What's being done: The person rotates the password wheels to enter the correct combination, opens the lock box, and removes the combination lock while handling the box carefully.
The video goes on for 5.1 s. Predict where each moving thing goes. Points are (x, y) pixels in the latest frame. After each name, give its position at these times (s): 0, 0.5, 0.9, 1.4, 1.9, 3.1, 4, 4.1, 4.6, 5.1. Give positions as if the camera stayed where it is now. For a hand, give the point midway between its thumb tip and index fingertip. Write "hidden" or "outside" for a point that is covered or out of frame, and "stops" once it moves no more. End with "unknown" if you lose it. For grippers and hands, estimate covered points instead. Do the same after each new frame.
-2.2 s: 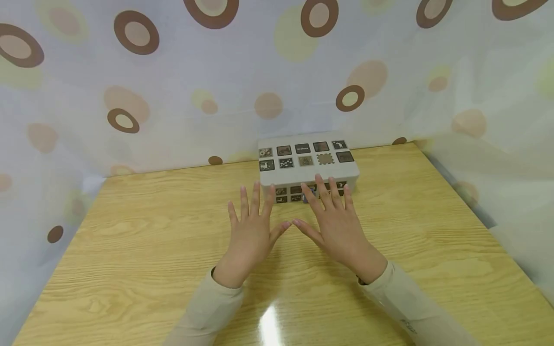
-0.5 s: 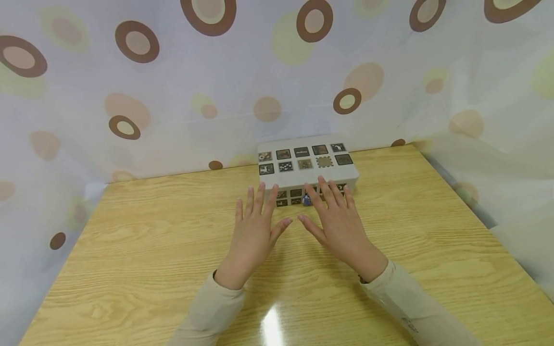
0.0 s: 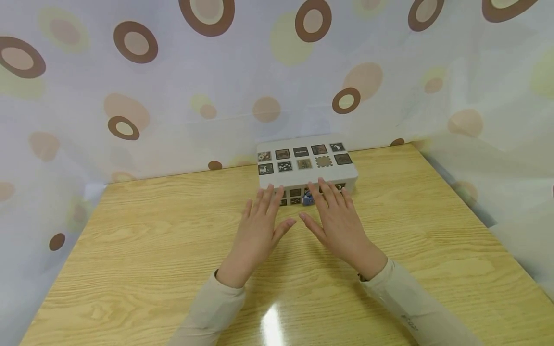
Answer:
right hand: (311, 199) (313, 198) (314, 198) (318, 200) stops

